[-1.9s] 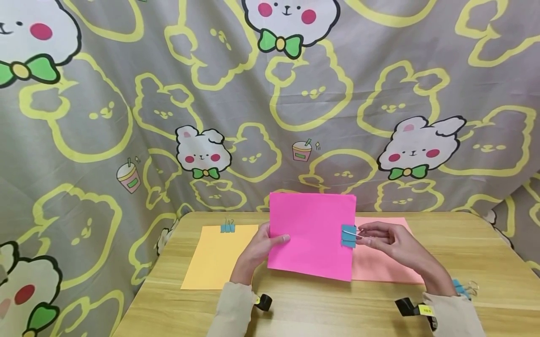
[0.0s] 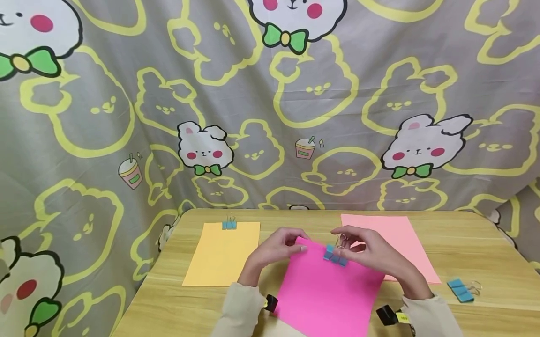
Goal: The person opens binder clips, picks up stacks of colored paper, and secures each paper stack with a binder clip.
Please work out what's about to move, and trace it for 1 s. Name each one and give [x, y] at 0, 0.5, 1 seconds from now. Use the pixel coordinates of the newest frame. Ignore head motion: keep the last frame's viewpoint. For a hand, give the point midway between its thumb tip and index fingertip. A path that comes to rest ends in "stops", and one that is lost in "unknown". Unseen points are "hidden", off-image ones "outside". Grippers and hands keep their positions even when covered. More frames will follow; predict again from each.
magenta paper stack: [329, 290] [319, 287] [302, 268]
blue binder clip: [336, 255] [326, 246] [302, 230]
left hand: [310, 250] [301, 241] [280, 229]
right hand: [335, 244] [342, 237] [409, 232]

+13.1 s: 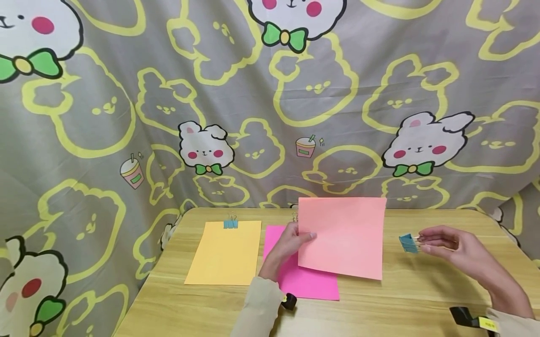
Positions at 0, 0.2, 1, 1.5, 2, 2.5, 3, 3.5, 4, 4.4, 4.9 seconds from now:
light pink paper stack: [342, 237] [342, 237] [341, 233] [342, 231] [342, 230] [343, 229] [355, 240] [374, 252] [380, 262] [397, 274] [399, 275]
blue binder clip: [408, 243] [407, 240] [392, 232] [383, 233] [380, 232] [381, 229] [390, 232] [404, 234] [408, 238] [410, 242] [393, 236]
left hand: [318, 235] [319, 236] [319, 232] [319, 231] [319, 231] [319, 231] [317, 229] [324, 234] [323, 242] [294, 242] [253, 238]
right hand: [423, 241] [421, 239] [409, 233] [400, 233] [396, 231] [396, 229] [404, 227] [418, 226] [419, 227] [415, 232] [394, 229]

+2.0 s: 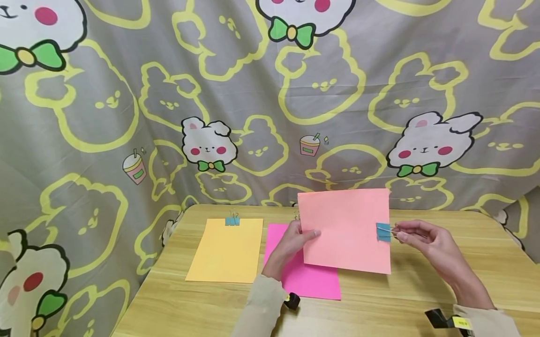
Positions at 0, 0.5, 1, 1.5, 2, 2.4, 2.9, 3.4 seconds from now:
light pink paper stack: [345, 230] [346, 229] [359, 240] [378, 252] [384, 263] [400, 275] [402, 276] [397, 270]
blue binder clip: [384, 232] [385, 230] [394, 232] [409, 235] [413, 240] [414, 243] [397, 237] [388, 233]
left hand: [322, 231] [322, 231] [320, 228] [328, 234] [326, 241] [297, 241] [255, 236] [247, 236]
right hand: [400, 232] [400, 230] [409, 228] [423, 227] [424, 229] [419, 233] [398, 230] [391, 224]

